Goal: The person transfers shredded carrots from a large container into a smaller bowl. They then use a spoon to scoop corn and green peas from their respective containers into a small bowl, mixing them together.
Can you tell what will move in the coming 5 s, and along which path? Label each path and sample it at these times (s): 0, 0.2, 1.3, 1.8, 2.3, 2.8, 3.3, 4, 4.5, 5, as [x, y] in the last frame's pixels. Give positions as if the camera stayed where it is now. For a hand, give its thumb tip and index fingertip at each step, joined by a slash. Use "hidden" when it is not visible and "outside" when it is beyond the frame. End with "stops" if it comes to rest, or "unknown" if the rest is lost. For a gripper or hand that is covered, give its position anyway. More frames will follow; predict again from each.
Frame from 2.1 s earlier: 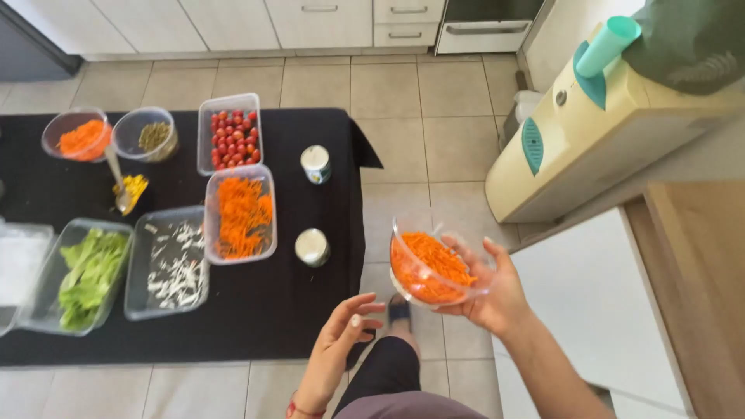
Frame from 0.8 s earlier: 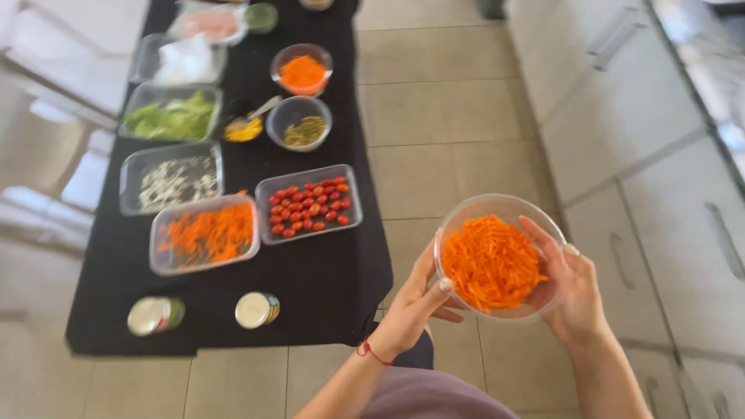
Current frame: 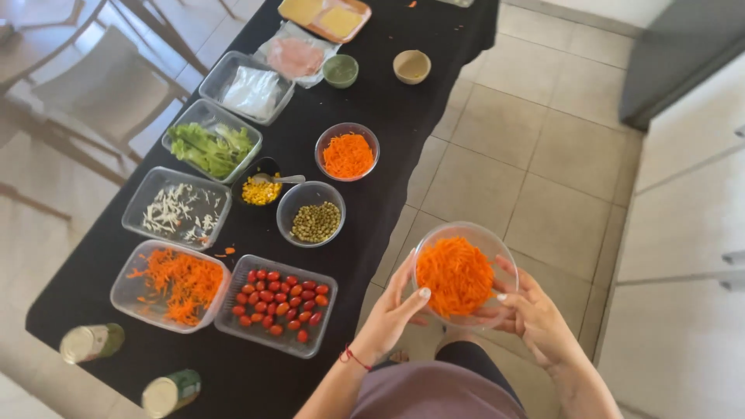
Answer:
round clear bowl of shredded carrots: [462, 276] [482, 190] [381, 100] stops
rectangular clear carrot container: [171, 285] [171, 285] [171, 285] [166, 284] [117, 180] [319, 107] [325, 120] [290, 161] [287, 164] [300, 143]
left hand: [428, 291]/[413, 251] [429, 229]/[424, 216] [253, 277]/[247, 285] [178, 319]/[180, 329] [209, 249]/[167, 237] [333, 147]/[293, 144] [346, 149]/[307, 157] [320, 200]/[277, 204] [318, 201]/[275, 208] [328, 183]/[281, 181]
right hand: [500, 295]/[495, 258] [518, 203]/[515, 177] [415, 88]/[417, 98] [396, 108]/[396, 117] [328, 110]/[321, 102] [368, 148]/[325, 131] [358, 131]/[339, 131] [359, 144]/[347, 159] [359, 147]/[334, 155] [332, 94]/[319, 98]

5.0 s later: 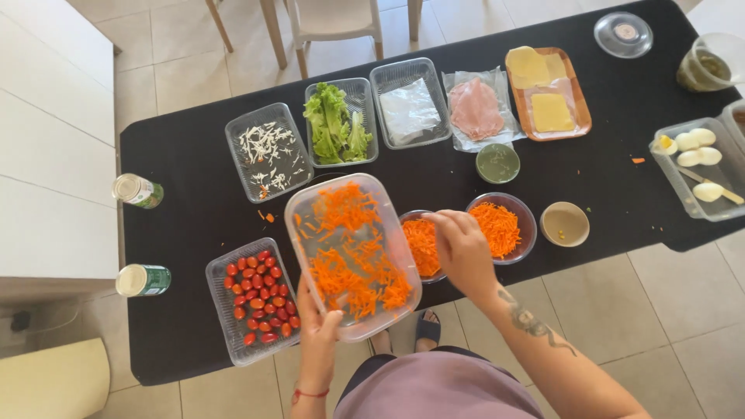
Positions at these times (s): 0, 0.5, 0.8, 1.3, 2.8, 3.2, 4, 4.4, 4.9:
rectangular clear carrot container: [353, 256] [417, 233] [438, 236] [437, 215] [466, 224] [468, 230] [470, 230] [495, 225] [527, 202]
left hand: [339, 311]/[310, 265] [381, 287]/[362, 237] [393, 281]/[379, 230] [401, 263]/[383, 216] [446, 279]/[405, 252] [448, 287]/[406, 260] [448, 288]/[407, 260] [465, 281]/[433, 247] [491, 265]/[462, 227]
right hand: [431, 230]/[418, 221] [384, 244]/[373, 217] [399, 218]/[394, 184] [404, 264]/[426, 219] [521, 233]/[501, 220] [523, 232]/[499, 218] [525, 238]/[511, 231] [539, 214]/[526, 204] [518, 270]/[497, 250]

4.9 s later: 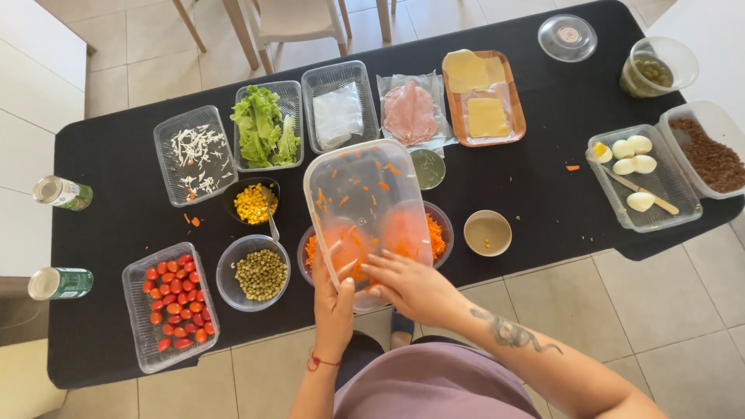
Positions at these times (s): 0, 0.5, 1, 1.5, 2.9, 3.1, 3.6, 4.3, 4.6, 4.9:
rectangular clear carrot container: [368, 218] [378, 212] [348, 189] [274, 237] [147, 250] [149, 248] [204, 241] [301, 216] [204, 225] [80, 223]
left hand: [348, 281]/[322, 241] [356, 273]/[334, 231] [339, 244]/[306, 212] [269, 294]/[236, 267] [136, 310]/[104, 280] [135, 309]/[105, 278] [186, 297]/[151, 264] [267, 278]/[264, 232] [197, 282]/[153, 259] [83, 271]/[73, 265]
right hand: [374, 286]/[361, 265] [381, 267]/[389, 247] [403, 230]/[401, 216] [420, 218]/[413, 211] [335, 279]/[319, 279] [343, 256]/[317, 246] [335, 240]/[312, 229] [351, 275]/[335, 266] [346, 263]/[334, 262] [339, 257]/[320, 249]

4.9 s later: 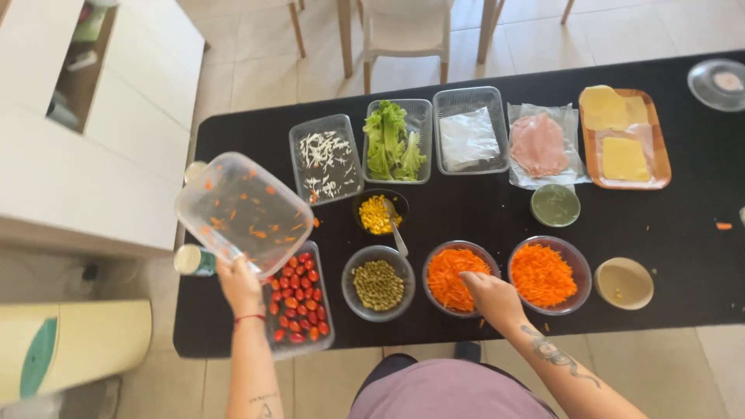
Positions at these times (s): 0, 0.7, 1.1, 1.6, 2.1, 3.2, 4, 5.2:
black bowl of corn: [380, 212] [380, 212] [380, 212] [380, 212] [380, 212] [380, 212] [380, 212] [432, 202]
metal spoon: [395, 228] [395, 228] [395, 228] [395, 228] [395, 228] [395, 228] [395, 228] [520, 248]
left hand: [243, 259]/[233, 252] [238, 233]/[225, 227] [275, 226]/[266, 207] [410, 270]/[412, 259] [489, 316]/[489, 305] [665, 360]/[668, 312] [372, 273]/[365, 264] [419, 227]/[424, 208]
right hand: [477, 287]/[460, 276] [454, 281]/[460, 256] [474, 303]/[456, 270] [571, 285]/[548, 258] [583, 301]/[566, 295] [577, 292]/[571, 278] [428, 253]/[435, 246] [553, 289]/[546, 269]

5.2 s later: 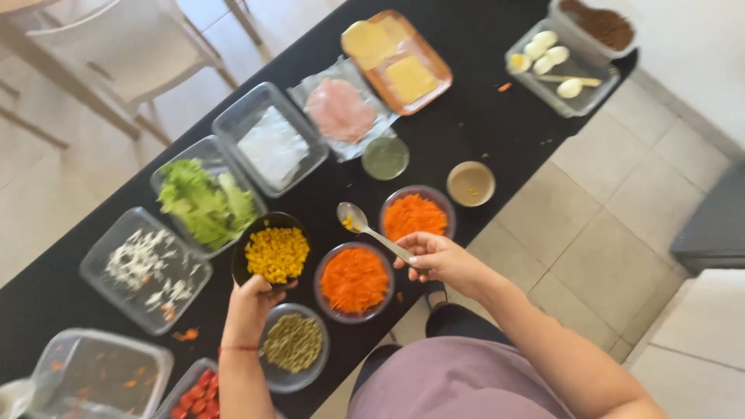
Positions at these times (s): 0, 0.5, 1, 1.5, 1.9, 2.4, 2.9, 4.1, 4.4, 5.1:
black bowl of corn: [272, 250] [450, 223] [483, 195] [486, 188] [499, 198] [514, 211] [517, 239] [516, 214] [516, 181] [499, 151]
metal spoon: [375, 234] [485, 176] [499, 157] [497, 183] [515, 191] [531, 188] [510, 174] [492, 135] [515, 156] [512, 160]
left hand: [273, 289]/[268, 263] [451, 240]/[434, 221] [509, 211]/[463, 194] [518, 200]/[465, 192] [531, 213]/[480, 206] [547, 226]/[495, 218] [548, 258]/[502, 246] [544, 231]/[500, 217] [543, 188]/[496, 180] [528, 155]/[481, 153]
right hand: [413, 265]/[400, 248] [509, 193]/[507, 195] [552, 150]/[533, 149] [535, 174]/[518, 176] [553, 175]/[534, 180] [582, 172]/[560, 176] [557, 170]/[534, 170] [531, 140]/[522, 139] [571, 144]/[551, 143] [545, 147]/[528, 150]

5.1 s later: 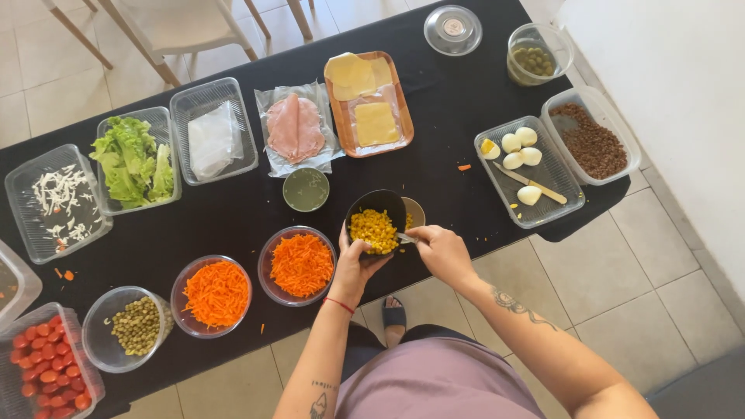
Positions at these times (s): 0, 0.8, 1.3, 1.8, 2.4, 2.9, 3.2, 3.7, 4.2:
black bowl of corn: [375, 225] [354, 218] [354, 221] [370, 229] [283, 277] [147, 378] [119, 389] [96, 393] [90, 395]
metal spoon: [403, 237] [426, 222] [418, 210] [385, 227] [303, 281] [175, 368] [146, 382] [120, 392] [115, 393]
small tan bowl: [413, 214] [413, 214] [413, 214] [413, 214] [401, 222] [304, 248] [284, 278] [262, 275] [270, 288]
left hand: [372, 242]/[350, 219] [353, 238]/[333, 218] [352, 240]/[333, 217] [360, 253]/[361, 230] [273, 316]/[287, 288] outside/[149, 375] outside/[124, 384] outside/[111, 390] outside/[106, 390]
right hand: [420, 240]/[407, 236] [445, 236]/[432, 225] [452, 232]/[435, 220] [414, 244]/[409, 226] [416, 228]/[418, 219] [313, 248]/[310, 226] [275, 274]/[278, 253] [243, 275]/[257, 255] [252, 292]/[264, 266]

